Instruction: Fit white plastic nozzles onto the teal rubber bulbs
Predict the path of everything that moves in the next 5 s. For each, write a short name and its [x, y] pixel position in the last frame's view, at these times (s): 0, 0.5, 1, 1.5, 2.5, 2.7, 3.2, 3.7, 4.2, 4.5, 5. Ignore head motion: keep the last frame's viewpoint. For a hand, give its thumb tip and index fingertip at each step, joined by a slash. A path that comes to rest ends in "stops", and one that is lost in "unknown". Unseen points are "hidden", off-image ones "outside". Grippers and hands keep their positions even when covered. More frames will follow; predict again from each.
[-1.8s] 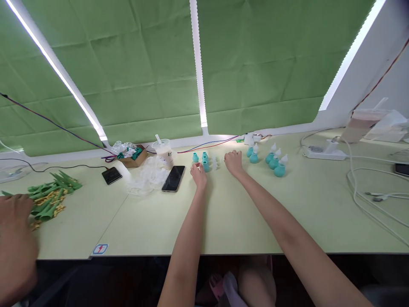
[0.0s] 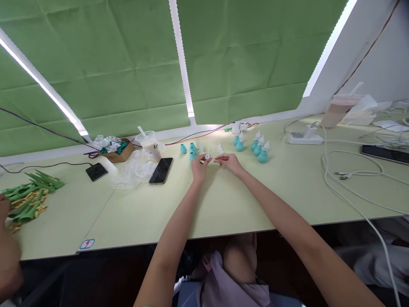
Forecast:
white plastic nozzle collar: [208, 158] [214, 162] [213, 162] [216, 163] [217, 165] [217, 164] stops
left hand: [211, 158]/[210, 157] [215, 162]/[215, 163] [214, 163]/[214, 165] [216, 163]/[216, 165] [215, 164]/[217, 168] [213, 164]/[214, 167] [216, 162]/[215, 164] stops

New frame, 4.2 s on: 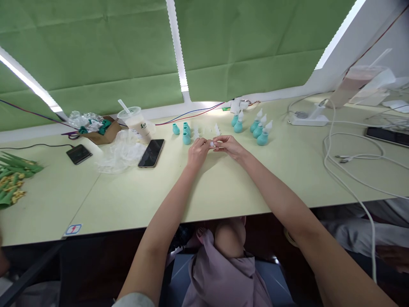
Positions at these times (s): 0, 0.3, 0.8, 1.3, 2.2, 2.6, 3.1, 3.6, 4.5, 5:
white plastic nozzle collar: [212, 144] [211, 143] [210, 144] [210, 142] [209, 142] [210, 144] [211, 143] [216, 137] [234, 138] [234, 138]
left hand: [211, 144]/[210, 146] [211, 143]/[211, 144] [210, 143]/[209, 145] [208, 140]/[209, 141] [208, 141]/[209, 140] [209, 143]/[209, 143] [211, 144]/[210, 143] [213, 142]/[210, 129] [189, 140]/[189, 134] [187, 139]/[186, 133]
right hand: [214, 143]/[214, 142] [214, 143]/[214, 141] [214, 143]/[212, 142] [213, 141]/[212, 139] [212, 141]/[212, 140] [212, 143]/[212, 140] [211, 143]/[209, 138] [215, 135]/[214, 135] [234, 139]/[232, 136] [210, 135]/[207, 130]

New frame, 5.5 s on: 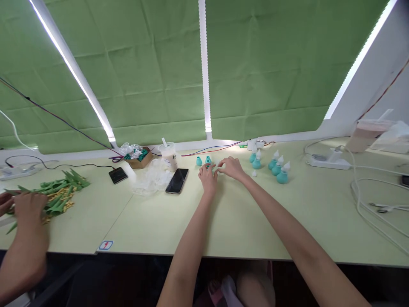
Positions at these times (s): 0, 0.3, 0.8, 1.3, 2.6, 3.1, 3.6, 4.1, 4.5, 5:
white plastic nozzle base: [215, 170] [220, 171] [215, 166] [224, 170] [227, 174] [234, 177] [234, 178] [236, 177] stops
left hand: [216, 171]/[216, 165] [221, 170]/[221, 168] [216, 167]/[214, 165] [227, 170]/[225, 169] [229, 172]/[229, 171] [234, 175]/[235, 177] [234, 175]/[236, 178] [235, 175]/[238, 178] [236, 176]/[239, 175] [234, 174]/[237, 175]
right hand: [218, 169]/[219, 168] [225, 163]/[224, 164] [226, 165]/[225, 167] [232, 167]/[232, 168] [233, 167]/[231, 168] [235, 173]/[233, 173] [234, 173]/[233, 171] stops

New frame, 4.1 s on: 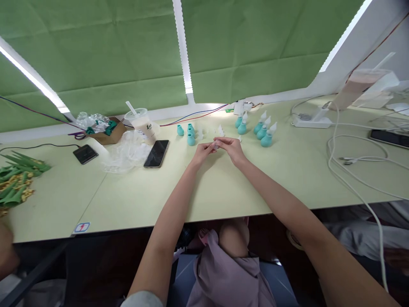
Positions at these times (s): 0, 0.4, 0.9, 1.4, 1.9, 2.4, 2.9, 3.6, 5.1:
right hand: [216, 142]/[215, 139] [216, 141]/[214, 137] [217, 142]/[213, 136] [216, 141]/[213, 135] [217, 141]/[213, 134] [218, 143]/[212, 141] [218, 139]/[217, 138] [218, 140]/[217, 138] [226, 147]/[226, 149]

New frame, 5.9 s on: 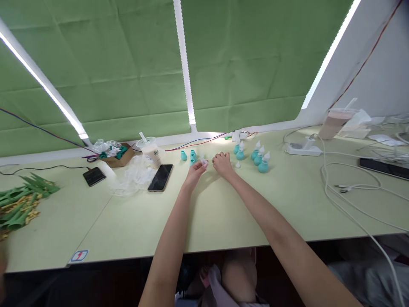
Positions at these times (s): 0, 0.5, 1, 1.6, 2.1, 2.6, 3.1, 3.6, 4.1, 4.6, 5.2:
teal rubber bulb: [193, 163] [193, 163] [193, 163] [193, 163] [193, 163] [193, 163] [193, 163] [192, 164] [198, 166] [212, 172] [215, 176]
white plastic nozzle collar: [238, 165] [238, 164] [238, 164] [221, 169] [221, 172] [222, 174] [222, 170] [222, 168] [223, 166] [224, 167] [226, 172]
white plastic nozzle base: [205, 164] [211, 168] [214, 171] [216, 171] [218, 173] [218, 175] [219, 172] [217, 169] [219, 167] [220, 168] [222, 173]
left hand: [207, 164]/[207, 162] [212, 169]/[215, 166] [216, 173]/[217, 171] [217, 172]/[218, 171] [218, 174]/[221, 175] [218, 176]/[222, 177] [218, 174]/[220, 175] [195, 167]/[191, 158] [201, 167]/[201, 163] [216, 174]/[216, 170] [221, 177]/[218, 176]
right hand: [215, 162]/[214, 163] [227, 163]/[223, 163] [238, 165]/[234, 163] [222, 170]/[222, 167] [221, 172]/[221, 171] [223, 174]/[221, 176] [220, 173]/[219, 172] [219, 170]/[217, 166] [219, 169]/[216, 165] [221, 168]/[218, 166] [223, 172]/[221, 172]

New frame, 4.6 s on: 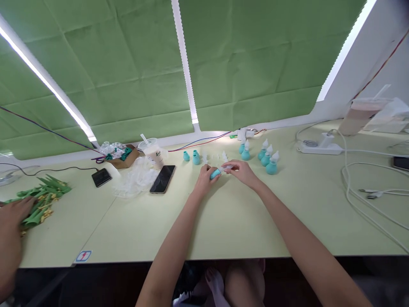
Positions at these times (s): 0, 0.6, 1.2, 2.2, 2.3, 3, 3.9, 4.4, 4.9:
teal rubber bulb: [215, 174] [218, 177] [218, 179] [218, 171] [221, 171] [224, 171] [219, 177] stops
white plastic nozzle collar: [227, 169] [229, 174] [226, 176] [216, 162] [219, 163] [218, 165] [212, 170] stops
white plastic nozzle base: [222, 170] [226, 175] [223, 177] [217, 166] [219, 165] [219, 167] [214, 172] stops
translucent nozzle tip: hidden [205, 160] [205, 160] [205, 160] [205, 160] [205, 162] [209, 168] [212, 168] [212, 164]
left hand: [219, 175]/[219, 172] [224, 179]/[222, 178] [224, 181]/[222, 180] [212, 166]/[218, 161] [206, 164]/[209, 158] [203, 163]/[208, 162] [213, 165]/[214, 167] stops
right hand: [224, 170]/[221, 167] [227, 174]/[224, 174] [225, 177]/[221, 176] [214, 178]/[211, 171] [218, 173]/[219, 172] [219, 172]/[219, 171] [214, 181]/[211, 175] stops

